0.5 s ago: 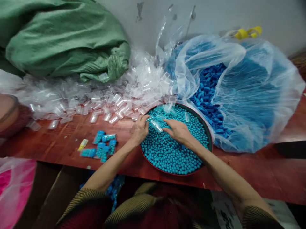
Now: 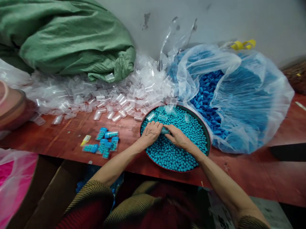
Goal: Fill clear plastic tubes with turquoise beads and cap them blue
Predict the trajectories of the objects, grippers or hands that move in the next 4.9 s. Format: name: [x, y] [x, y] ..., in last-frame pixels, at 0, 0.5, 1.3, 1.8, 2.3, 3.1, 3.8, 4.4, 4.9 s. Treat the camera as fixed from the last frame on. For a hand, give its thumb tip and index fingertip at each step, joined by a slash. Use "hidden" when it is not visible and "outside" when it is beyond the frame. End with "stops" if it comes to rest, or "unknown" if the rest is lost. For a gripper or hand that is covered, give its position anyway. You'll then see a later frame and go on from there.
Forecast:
bunch of clear plastic tubes: [164, 130] [165, 138] [156, 141] [162, 139] [151, 137] [159, 137] [162, 141] [154, 131] [159, 131]
left hand: [159, 129]/[161, 128] [165, 141]/[164, 140] [158, 144]/[156, 141] [161, 141]/[160, 139] [154, 139]/[154, 135] [161, 143]/[160, 136] [162, 146]/[162, 136] [154, 140]/[154, 131] [158, 138]/[160, 129]
right hand: [166, 134]/[161, 127] [167, 142]/[167, 141] [160, 118]/[159, 116] [172, 133]/[168, 125] [167, 152]/[165, 149] [160, 128]/[160, 124] [153, 114]/[155, 111] [150, 121]/[152, 118] [160, 126]/[158, 124]

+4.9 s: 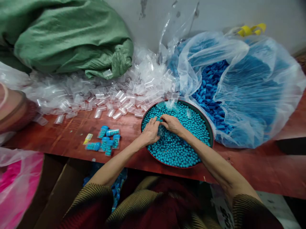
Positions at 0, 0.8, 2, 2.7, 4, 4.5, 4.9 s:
bunch of clear plastic tubes: [160, 128] [159, 132] [165, 130] [167, 133] [166, 130] stops
left hand: [159, 135]/[161, 125] [162, 131]/[163, 122] [162, 134]/[166, 123] [164, 139]/[167, 126] [166, 139]/[165, 121] [163, 138]/[168, 123] [160, 140]/[163, 130]
right hand: [161, 122]/[159, 121] [157, 125]/[156, 115] [187, 112]/[189, 108] [166, 121]/[164, 119] [178, 119]/[173, 118] [173, 126]/[171, 127] [171, 129]/[168, 129]

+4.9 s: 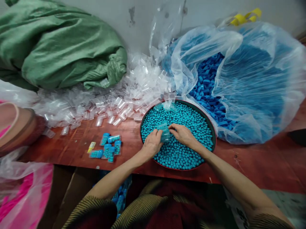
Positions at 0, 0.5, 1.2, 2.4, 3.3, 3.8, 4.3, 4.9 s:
bunch of clear plastic tubes: [164, 133] [166, 136] [165, 134] [168, 138] [165, 133] [166, 139] [150, 126] [151, 127]
left hand: [161, 142]/[163, 132] [163, 145]/[164, 135] [163, 145]/[163, 134] [164, 143]/[164, 130] [163, 143]/[162, 125] [167, 141]/[166, 130] [151, 132]/[148, 118] [153, 133]/[150, 119]
right hand: [170, 130]/[167, 131] [168, 130]/[164, 130] [167, 124]/[165, 125] [167, 124]/[163, 123] [164, 125]/[161, 122] [160, 125]/[158, 116] [151, 154]/[148, 152] [158, 138]/[157, 138]

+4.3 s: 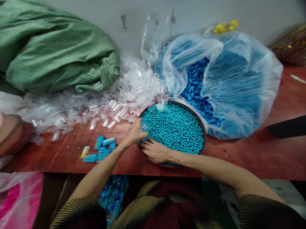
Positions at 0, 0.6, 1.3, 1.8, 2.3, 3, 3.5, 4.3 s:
bunch of clear plastic tubes: [144, 127] [146, 128] [153, 135] [160, 132] [164, 127] [165, 129] [164, 129] [159, 132]
left hand: [146, 133]/[142, 119] [147, 134]/[144, 120] [151, 139]/[150, 130] [161, 137]/[159, 125] [172, 132]/[168, 121] [170, 137]/[163, 119] [170, 138]/[161, 119] [157, 136]/[156, 132]
right hand: [147, 155]/[143, 153] [153, 138]/[151, 138] [184, 112]/[181, 115] [177, 110]/[175, 118] [166, 118]/[163, 117] [169, 117]/[172, 122] [178, 110]/[172, 115] [164, 132]/[162, 129]

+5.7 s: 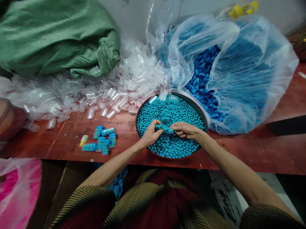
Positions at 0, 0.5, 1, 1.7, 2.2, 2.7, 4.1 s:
handful of blue caps: hidden hidden hidden [204, 98] [204, 97] [204, 96] [184, 109]
left hand: [162, 130]/[162, 126] [168, 128]/[167, 124] [164, 126]/[162, 122] [164, 130]/[164, 124] stops
right hand: [170, 129]/[172, 130] [173, 128]/[173, 130] [175, 121]/[174, 115] [201, 98]/[200, 96] [198, 101]/[199, 97] [200, 98]/[199, 97] [188, 122]/[188, 118]

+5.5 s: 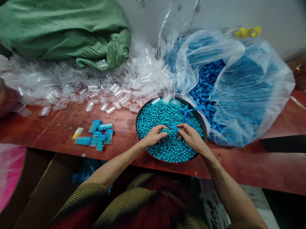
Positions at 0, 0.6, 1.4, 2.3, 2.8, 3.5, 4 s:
clear tube with turquoise beads: [166, 132] [163, 133] [166, 129] [160, 138] [120, 114] stops
blue cap: [175, 128] [166, 129] [168, 126] [160, 131] [119, 109] stops
blue cap: hidden hidden hidden hidden [181, 121] [174, 124] [174, 126]
left hand: [168, 134]/[168, 130] [168, 132]/[169, 126] [169, 132]/[168, 120] [162, 134]/[163, 129] [147, 125]/[149, 120] [164, 128]/[163, 125] [163, 127]/[163, 126]
right hand: [177, 130]/[174, 128] [171, 133]/[167, 131] [168, 132]/[167, 122] [153, 145]/[161, 126] [180, 121]/[178, 119] [176, 127]/[173, 121] [176, 129]/[172, 124]

